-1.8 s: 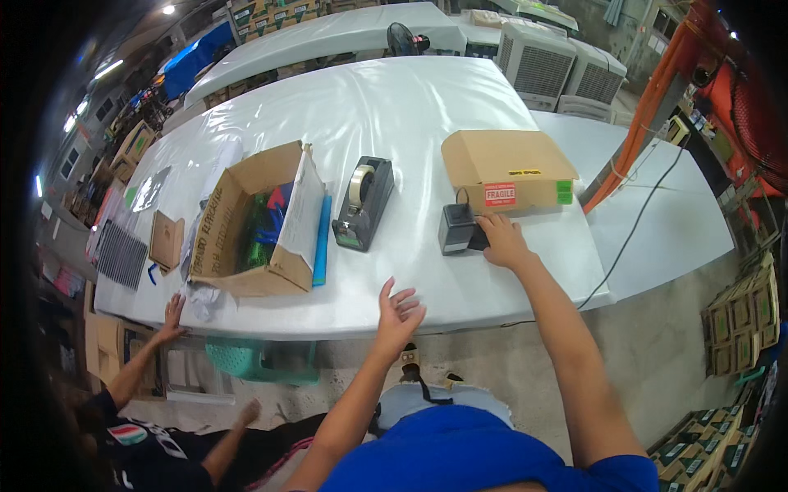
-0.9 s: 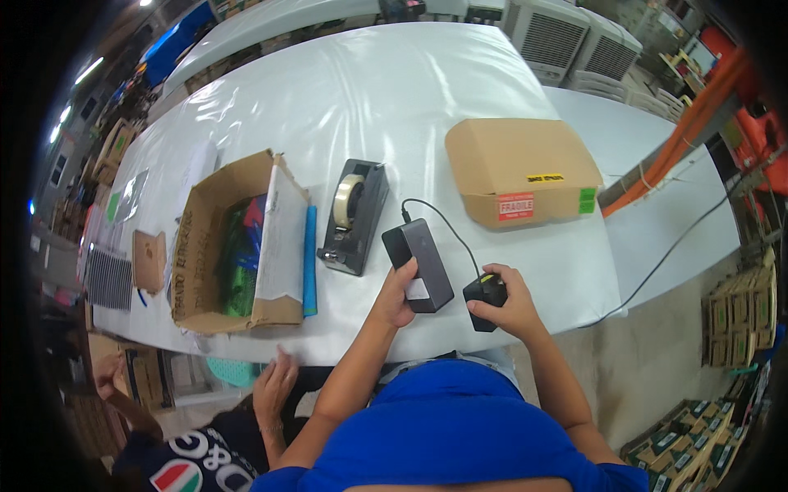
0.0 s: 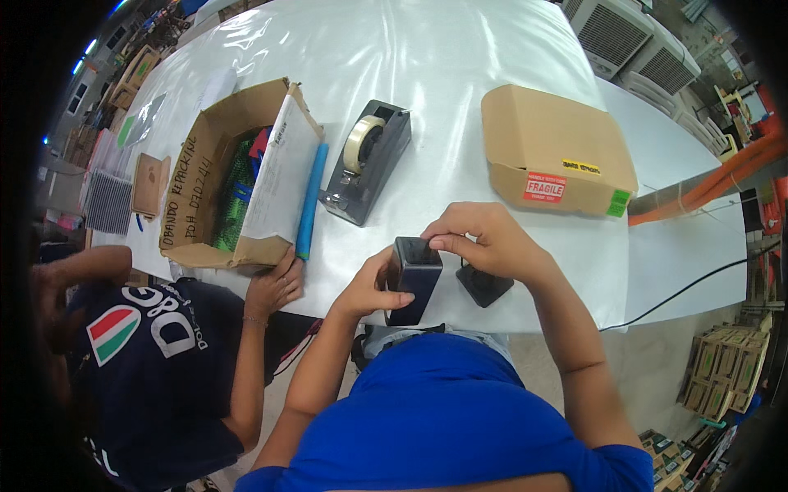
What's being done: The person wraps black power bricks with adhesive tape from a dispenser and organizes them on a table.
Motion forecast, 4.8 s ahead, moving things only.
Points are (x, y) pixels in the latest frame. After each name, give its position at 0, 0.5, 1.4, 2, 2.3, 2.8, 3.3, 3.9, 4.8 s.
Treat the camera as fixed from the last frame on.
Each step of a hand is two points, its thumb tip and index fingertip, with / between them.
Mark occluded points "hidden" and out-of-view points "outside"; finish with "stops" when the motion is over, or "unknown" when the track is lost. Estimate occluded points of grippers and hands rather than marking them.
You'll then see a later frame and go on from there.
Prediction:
dark grey power bank: (414, 279) (408, 294) (416, 293) (418, 299) (418, 299) (421, 297) (417, 297) (417, 284) (428, 276)
left hand: (410, 299)/(421, 249) (407, 289)/(429, 250) (429, 291)/(425, 259) (428, 301)/(435, 270) (428, 298)/(432, 266) (431, 301)/(433, 267) (422, 299)/(426, 268) (422, 279)/(422, 251) (433, 253)/(438, 236)
right hand: (440, 248)/(430, 235) (432, 258)/(421, 251) (441, 265)/(446, 259) (449, 282)/(450, 272) (445, 277)/(447, 269) (448, 265)/(441, 260) (438, 266)/(436, 263) (438, 244)/(433, 235) (446, 217)/(439, 210)

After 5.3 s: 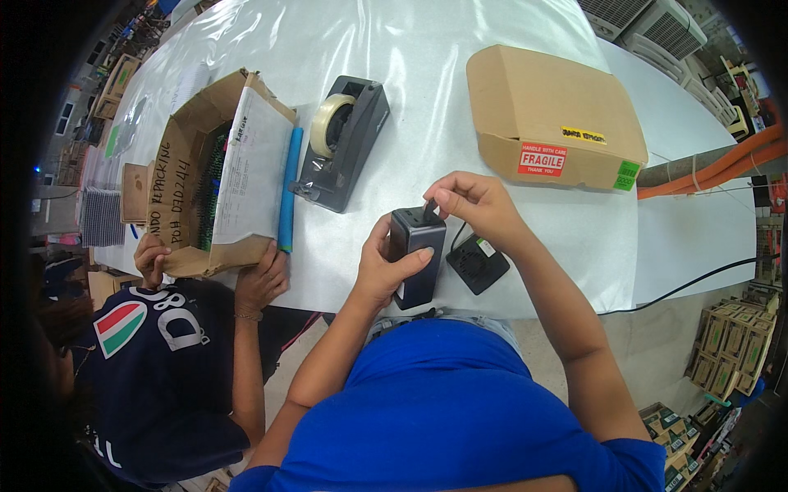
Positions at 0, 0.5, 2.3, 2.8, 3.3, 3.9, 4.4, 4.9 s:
dark grey power bank: (417, 253) (406, 244) (400, 226) (400, 227) (401, 227) (385, 235) stops
right hand: (431, 202)/(428, 196) (419, 202)/(419, 189) (410, 195)/(409, 183) (411, 201)/(409, 188) (406, 198)/(405, 191) (467, 265)/(471, 189) (484, 284)/(480, 238) (491, 262)/(501, 212)

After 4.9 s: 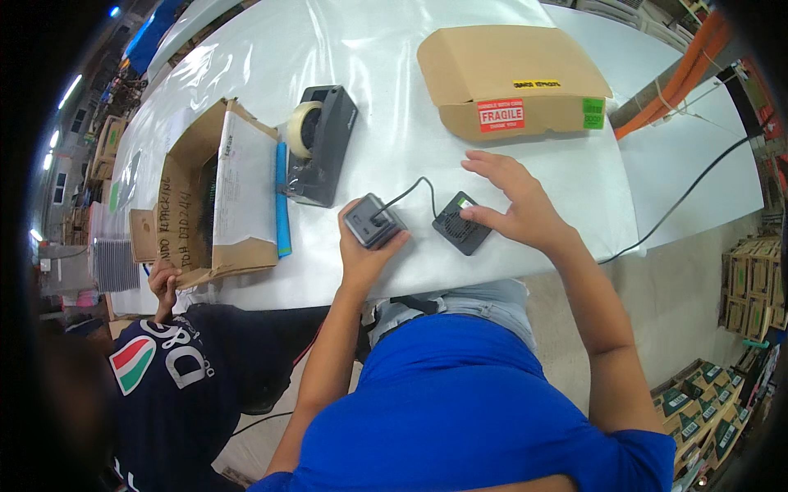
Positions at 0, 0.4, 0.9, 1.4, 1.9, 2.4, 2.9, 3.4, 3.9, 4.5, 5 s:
dark grey power bank: (374, 221) (382, 214) (377, 202) (351, 196) (342, 191) stops
small black fan unit with cable: (463, 224) (463, 224) (463, 224) (463, 224) (463, 224) (464, 224) (500, 273) (533, 250) (540, 225) (506, 163) (505, 142)
left hand: (407, 236)/(358, 195) (411, 238)/(382, 182) (400, 228)/(378, 179) (380, 202)/(337, 175) (416, 166)/(410, 143) (359, 162)/(357, 146) (279, 162)/(297, 148) (284, 179)/(301, 158) (319, 215)/(312, 201) (304, 202)/(296, 189) (321, 195)/(319, 188)
right hand: (471, 214)/(469, 164) (405, 209)/(388, 193) (396, 187)/(392, 176) (446, 94)/(425, 96) (406, 158)/(393, 125) (462, 251)/(481, 188) (501, 314)/(506, 237) (536, 291)/(540, 212) (544, 280)/(543, 178) (525, 226)/(512, 109) (523, 187)/(508, 102)

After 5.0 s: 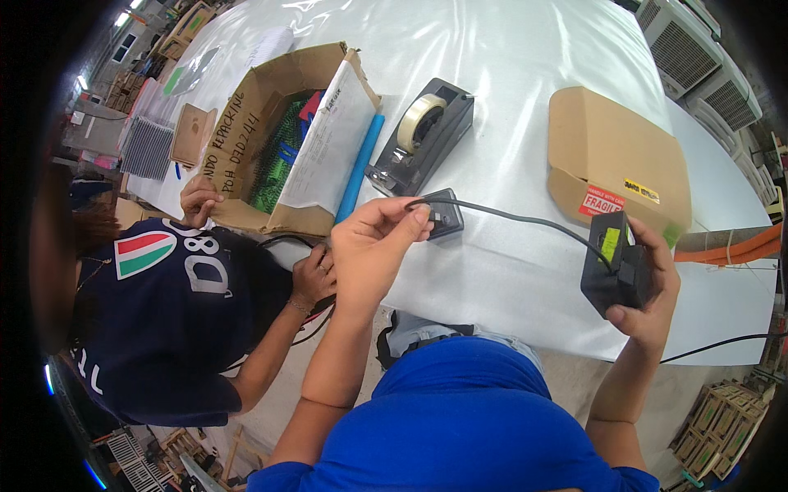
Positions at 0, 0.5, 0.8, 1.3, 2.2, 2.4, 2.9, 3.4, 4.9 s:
small black fan unit with cable: (616, 263) (611, 260) (613, 261) (614, 263) (599, 277) (595, 280) (586, 294) (582, 301) (578, 312)
left hand: (420, 210)/(419, 200) (431, 215)/(427, 208) (438, 216)/(432, 205) (447, 220)/(444, 203) (454, 227)/(444, 188) (450, 227)/(447, 190) (447, 228)/(441, 189) (440, 229)/(424, 191) (431, 228)/(418, 198)
right hand: (609, 309)/(627, 217) (604, 300)/(624, 216) (604, 302)/(624, 218) (604, 303)/(627, 222) (587, 310)/(621, 245) (576, 306)/(622, 254) (559, 311)/(618, 275) (554, 316)/(616, 284) (552, 324)/(616, 301)

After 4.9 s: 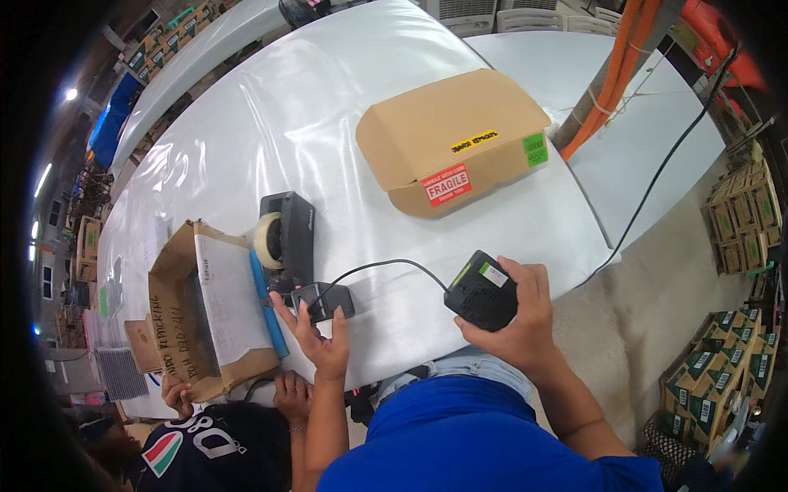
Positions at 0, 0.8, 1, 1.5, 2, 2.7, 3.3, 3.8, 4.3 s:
small black fan unit with cable: (481, 292) (444, 290) stops
left hand: (336, 312)/(303, 301) (337, 313)/(303, 305) (334, 311)/(301, 307) (331, 307)/(287, 316) (324, 308)/(284, 317) (331, 305)/(288, 314) (355, 295)/(313, 287) (353, 295)/(318, 285) (354, 306)/(322, 297)
right hand: (470, 317)/(504, 258) (441, 312)/(455, 261) (465, 340)/(474, 289) (495, 365)/(501, 356) (460, 354)/(467, 332) (468, 355)/(474, 340) (382, 310)/(374, 270) (339, 295)/(301, 300) (330, 308)/(308, 314)

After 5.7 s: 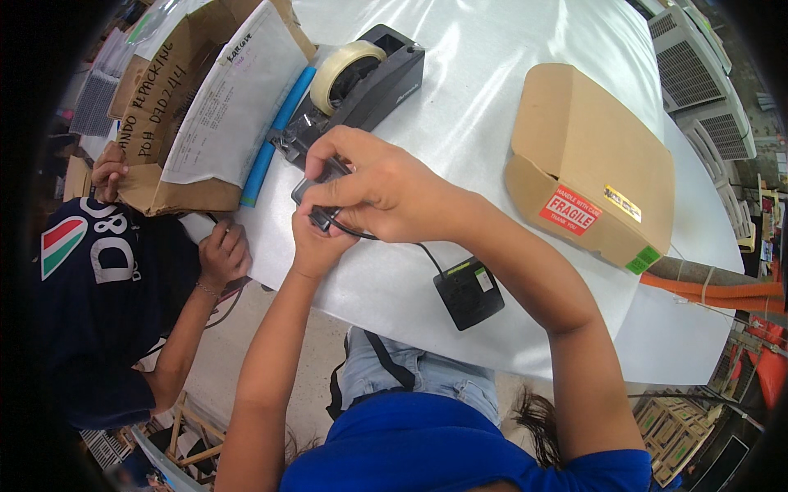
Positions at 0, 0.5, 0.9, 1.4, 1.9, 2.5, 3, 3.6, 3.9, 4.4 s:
dark grey power bank: (318, 203) (319, 202) (318, 200) (322, 203) (331, 194) (325, 193) (332, 188) (327, 191) stops
left hand: (363, 222)/(341, 188) (361, 223)/(341, 187) (362, 224)/(343, 188) (362, 226)/(336, 181) (356, 215)/(309, 174) (359, 211)/(330, 177) (360, 213)/(332, 179) (358, 213)/(329, 179) (359, 215)/(328, 180) (360, 216)/(316, 177)
right hand: (341, 218)/(309, 209) (343, 219)/(308, 208) (342, 219)/(307, 209) (342, 217)/(308, 208) (343, 216)/(312, 204) (350, 218)/(335, 193) (350, 225)/(366, 220) (352, 223)/(364, 223) (354, 216)/(365, 218) (366, 206)/(333, 184)

